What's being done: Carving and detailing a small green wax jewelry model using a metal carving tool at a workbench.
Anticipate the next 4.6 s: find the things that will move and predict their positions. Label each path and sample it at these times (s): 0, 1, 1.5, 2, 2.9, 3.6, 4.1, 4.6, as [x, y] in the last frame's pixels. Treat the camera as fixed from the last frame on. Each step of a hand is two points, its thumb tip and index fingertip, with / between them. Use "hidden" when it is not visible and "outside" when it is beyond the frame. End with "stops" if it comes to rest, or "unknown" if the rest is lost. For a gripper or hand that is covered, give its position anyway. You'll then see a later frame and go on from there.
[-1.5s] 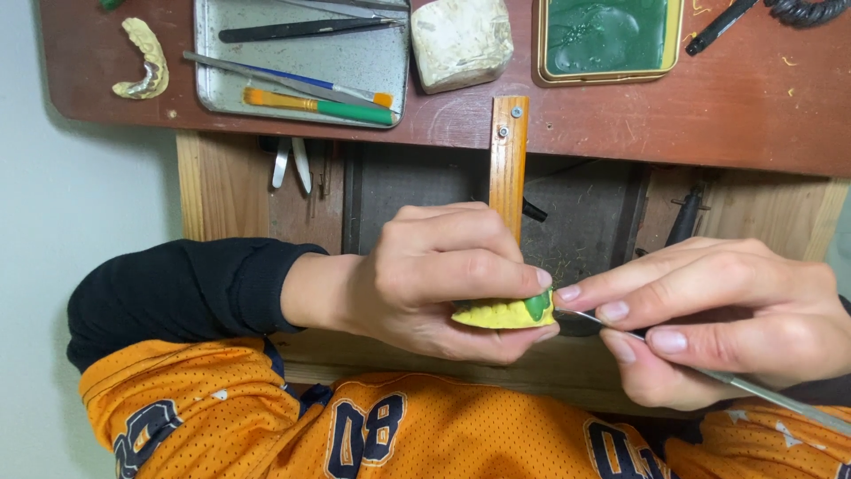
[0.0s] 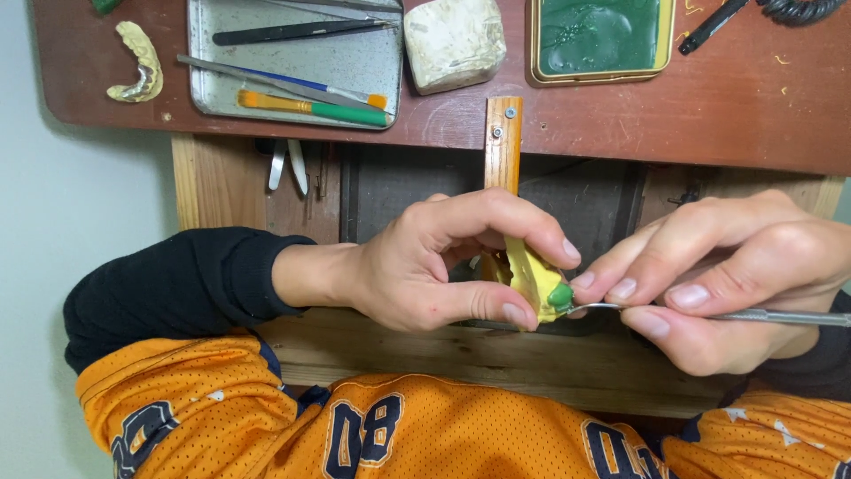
left hand: [528, 320]/[563, 251] [528, 327]/[552, 260] [529, 325]/[547, 257] stops

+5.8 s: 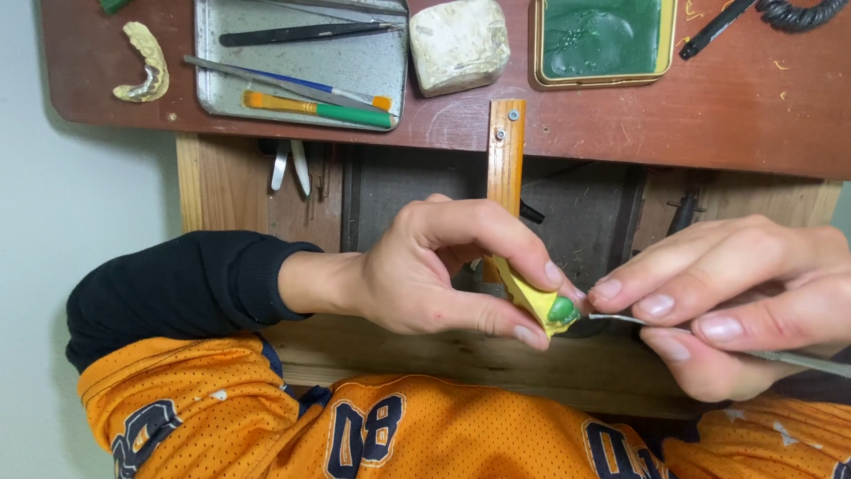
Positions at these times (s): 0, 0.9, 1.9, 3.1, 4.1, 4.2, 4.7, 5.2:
yellow dental model with green wax: [539, 301] [551, 275] [547, 285] [545, 288] [546, 291] stops
metal carving tool: [725, 346] [722, 309] [711, 315] [712, 319] [710, 328] stops
left hand: [534, 346]/[548, 279] [533, 303]/[582, 208] [530, 271]/[592, 236] [530, 275]/[591, 240] [532, 280]/[593, 244] [532, 281]/[593, 245] [532, 283]/[593, 249] [533, 286]/[593, 253]
right hand: [659, 329]/[708, 336] [651, 313]/[698, 300] [621, 320]/[670, 301] [619, 323]/[668, 308] [623, 327]/[667, 319] stops

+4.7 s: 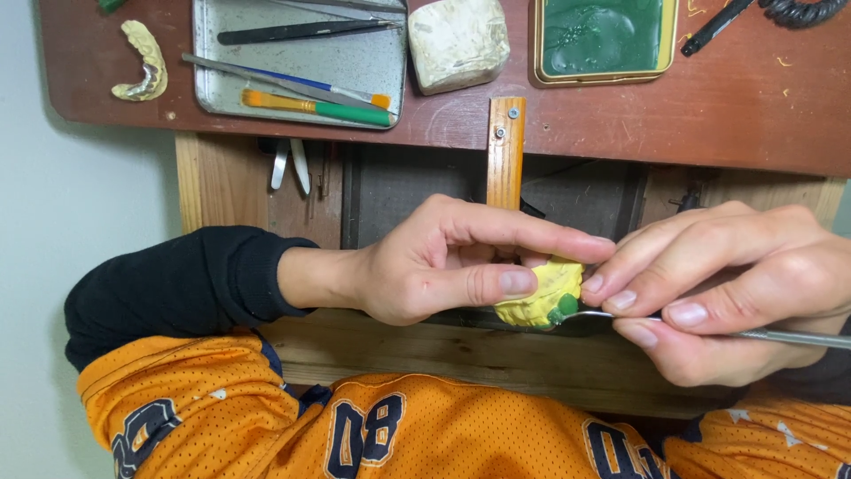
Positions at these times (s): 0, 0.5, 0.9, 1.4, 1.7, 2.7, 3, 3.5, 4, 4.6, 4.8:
yellow dental model with green wax: [545, 294] [546, 296] [544, 297] [544, 297] [544, 298] [557, 282] stops
left hand: [532, 283]/[593, 248] [533, 285]/[593, 253] [532, 285]/[594, 253] [533, 287]/[594, 254] [534, 288]/[596, 255] [530, 304]/[547, 251] [529, 306]/[544, 256] stops
right hand: [623, 326]/[673, 321] [624, 331]/[668, 324] [624, 331]/[667, 323] [621, 331]/[669, 325] [622, 334]/[667, 325] [640, 330]/[701, 327] stops

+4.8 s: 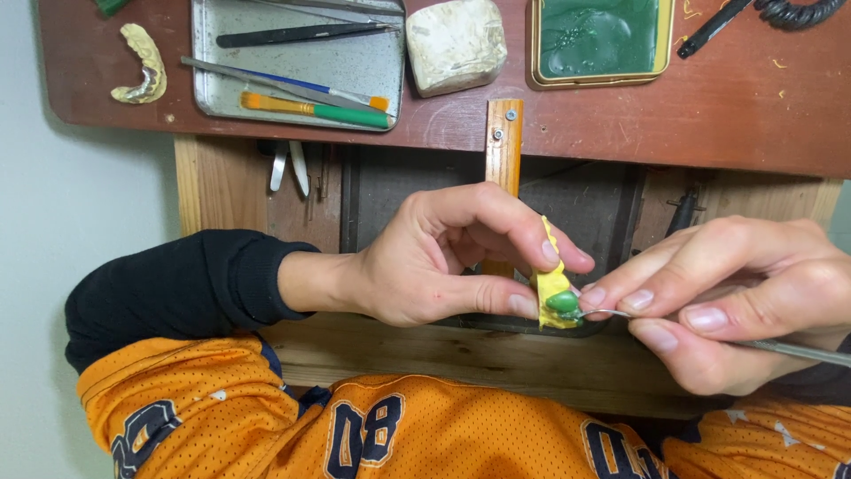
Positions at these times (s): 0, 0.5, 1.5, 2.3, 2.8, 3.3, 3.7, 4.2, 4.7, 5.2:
yellow dental model with green wax: [555, 286] [554, 285] [554, 285] [555, 287] [554, 288] [555, 289] [554, 290] [554, 290] [553, 289] [534, 273]
metal carving tool: [718, 337] [719, 333] [718, 328] [718, 332] [718, 334] [719, 330] [718, 333] [731, 330] [720, 393] [716, 335]
left hand: [526, 312]/[541, 261] [526, 310]/[541, 259] [526, 308]/[546, 257] [526, 310]/[545, 259] [526, 313]/[545, 259] [526, 310]/[549, 259] [526, 314]/[548, 260] [529, 311]/[550, 258] [532, 311]/[557, 250] [517, 325]/[554, 245]
right hand: [641, 330]/[698, 326] [641, 326]/[697, 322] [645, 320]/[703, 319] [639, 324]/[697, 323] [640, 324]/[700, 324] [644, 326]/[701, 322] [642, 326]/[697, 324] [674, 320]/[722, 325] [645, 360]/[665, 343] [631, 325]/[686, 320]

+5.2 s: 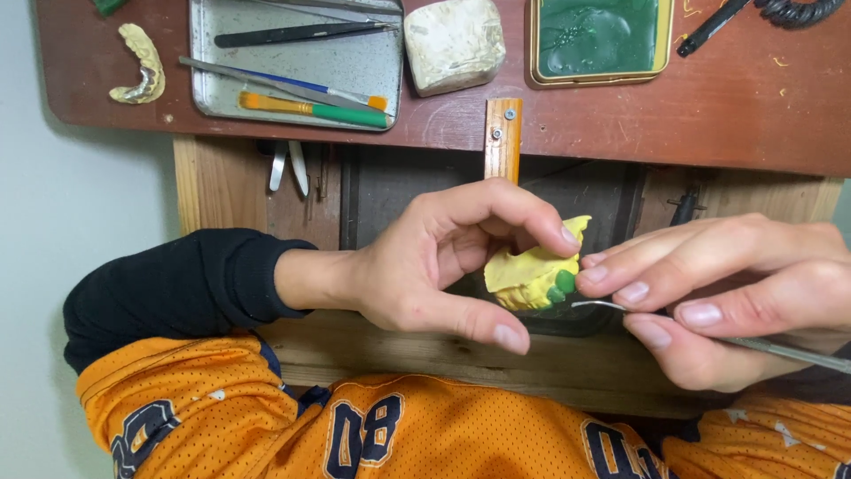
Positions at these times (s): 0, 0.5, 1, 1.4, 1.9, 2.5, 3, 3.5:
left hand: [518, 325]/[555, 244] [520, 313]/[562, 253] [522, 303]/[568, 256] [523, 308]/[569, 257] [523, 311]/[569, 258] [524, 312]/[570, 263] [523, 310]/[573, 264] [523, 306]/[577, 261]
right hand: [632, 325]/[688, 320] [616, 316]/[678, 310] [619, 317]/[676, 310] [619, 318]/[672, 312] [618, 324]/[672, 318] [615, 326]/[671, 321] [616, 326]/[674, 326] [620, 319]/[675, 316]

